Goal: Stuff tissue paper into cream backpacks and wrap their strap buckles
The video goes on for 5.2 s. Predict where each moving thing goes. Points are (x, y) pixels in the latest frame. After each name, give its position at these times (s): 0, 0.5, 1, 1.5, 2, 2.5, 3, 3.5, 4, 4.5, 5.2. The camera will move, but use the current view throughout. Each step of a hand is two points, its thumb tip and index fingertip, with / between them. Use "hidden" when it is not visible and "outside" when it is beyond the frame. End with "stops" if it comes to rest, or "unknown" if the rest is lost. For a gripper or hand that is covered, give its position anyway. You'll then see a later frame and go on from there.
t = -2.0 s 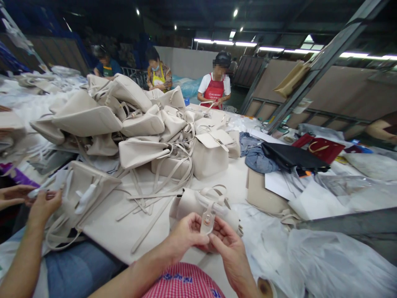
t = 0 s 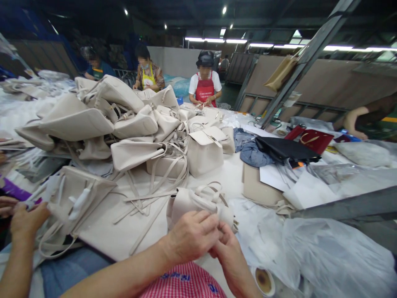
white tissue paper sheet: hidden hidden hidden hidden hidden (241, 241) (241, 241) (241, 241) (238, 242) (237, 245) (237, 249)
left hand: (216, 232)/(213, 234) (214, 226)/(214, 229) (204, 203)/(204, 203) (211, 202)/(213, 210) (202, 224)/(202, 234) (211, 213)/(207, 217) (207, 221)/(205, 226) (210, 225)/(207, 228) (207, 225)/(204, 229) (205, 225)/(201, 229) (194, 217)/(199, 227)
right hand: (203, 236)/(207, 228) (206, 237)/(210, 247) (200, 248)/(203, 254) (192, 256)/(198, 264) (192, 258)/(197, 262) (212, 256)/(207, 259) (245, 270)/(248, 262) (241, 260)/(238, 248) (237, 248)/(234, 252) (240, 249)/(235, 252) (233, 278)/(227, 273)

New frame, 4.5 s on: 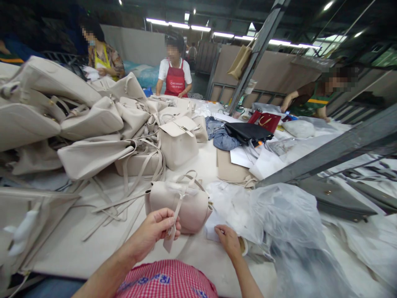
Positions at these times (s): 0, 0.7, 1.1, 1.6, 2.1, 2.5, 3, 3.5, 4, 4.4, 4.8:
white tissue paper sheet: (215, 225) (216, 228) (216, 233) (217, 239) (215, 253) (215, 254) (210, 272) (217, 263) (214, 266) (218, 268) (222, 260)
left hand: (178, 219)/(176, 223) (168, 213)/(175, 221) (194, 253)/(202, 247) (198, 261)/(206, 252) (197, 265)/(210, 255) (200, 244)/(200, 249) (209, 257)/(206, 256) (213, 250)/(213, 244) (212, 247)/(212, 244) (214, 250)/(214, 246) (211, 247)/(206, 249)
right hand: (218, 228)/(214, 231) (214, 254)/(209, 251) (214, 257)/(211, 261) (222, 268)/(213, 252) (227, 258)/(230, 256) (228, 257)/(226, 258) (224, 263)/(219, 261) (232, 257)/(227, 251) (237, 251)/(235, 248) (242, 260)/(235, 260) (242, 259)/(243, 273)

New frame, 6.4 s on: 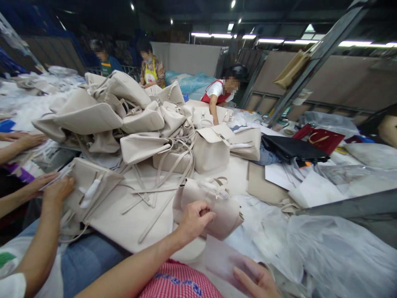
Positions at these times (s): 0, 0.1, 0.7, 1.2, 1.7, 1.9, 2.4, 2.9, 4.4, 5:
white tissue paper sheet: (222, 262) (224, 264) (208, 244) (202, 229) (205, 224) (206, 229) (207, 226) (213, 231) (217, 241) (203, 231)
left hand: (213, 217)/(210, 218) (214, 216)/(209, 220) (198, 225)/(195, 215) (191, 214)/(187, 202) (195, 217)/(191, 216) (200, 232)/(202, 216) (193, 218)/(197, 199) (202, 223)/(204, 204) (201, 222)/(196, 219) (194, 213)/(197, 216)

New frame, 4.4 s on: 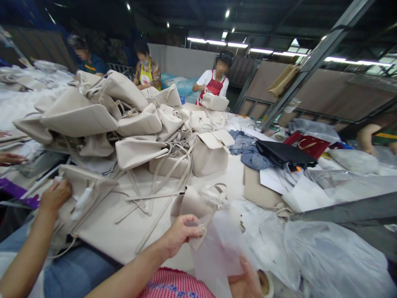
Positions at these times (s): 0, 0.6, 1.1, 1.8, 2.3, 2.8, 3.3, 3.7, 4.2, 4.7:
white tissue paper sheet: (220, 252) (206, 243) (213, 235) (211, 244) (218, 245) (231, 247) (220, 251) (210, 251) (201, 242) (201, 237)
left hand: (204, 234)/(199, 230) (197, 224)/(199, 227) (206, 226)/(205, 215) (205, 240)/(210, 233) (209, 232)/(211, 233) (220, 235)/(219, 231) (219, 239)/(220, 233) (216, 243)/(214, 242) (201, 224)/(200, 223) (206, 229)/(204, 232)
right hand: (244, 252)/(230, 241) (219, 237)/(217, 232) (220, 238)/(220, 234) (209, 235)/(206, 229) (227, 241)/(220, 234) (226, 259)/(222, 254) (228, 272)/(219, 250) (224, 245)/(221, 235) (208, 228)/(207, 228) (208, 225)/(211, 225)

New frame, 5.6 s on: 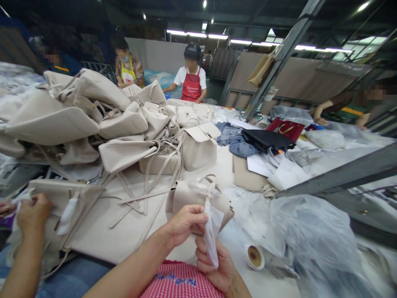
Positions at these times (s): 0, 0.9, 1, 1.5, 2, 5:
white tissue paper sheet: (212, 232) (204, 233) (202, 232) (196, 232) (194, 231) (196, 215)
left hand: (211, 220)/(207, 222) (207, 219)/(202, 220) (206, 218)/(201, 220) (202, 221)/(201, 221) (198, 213)/(197, 213) (203, 210)/(201, 212)
right hand: (209, 238)/(202, 238) (211, 220)/(209, 223) (209, 220)/(207, 223) (203, 224)/(195, 214) (203, 209)/(204, 217) (229, 236)/(232, 249)

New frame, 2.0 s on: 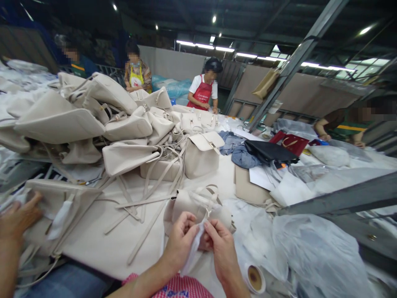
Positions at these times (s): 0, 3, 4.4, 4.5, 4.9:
white tissue paper sheet: (194, 247) (197, 228) (187, 249) (187, 249) (184, 256)
left hand: (199, 226)/(197, 227) (205, 224)/(201, 226) (196, 232)/(185, 226) (196, 233)/(190, 228) (197, 236)/(191, 233)
right hand: (205, 223)/(205, 231) (231, 255)/(233, 270) (198, 227)/(198, 220) (200, 229)/(198, 220) (197, 231)/(197, 219)

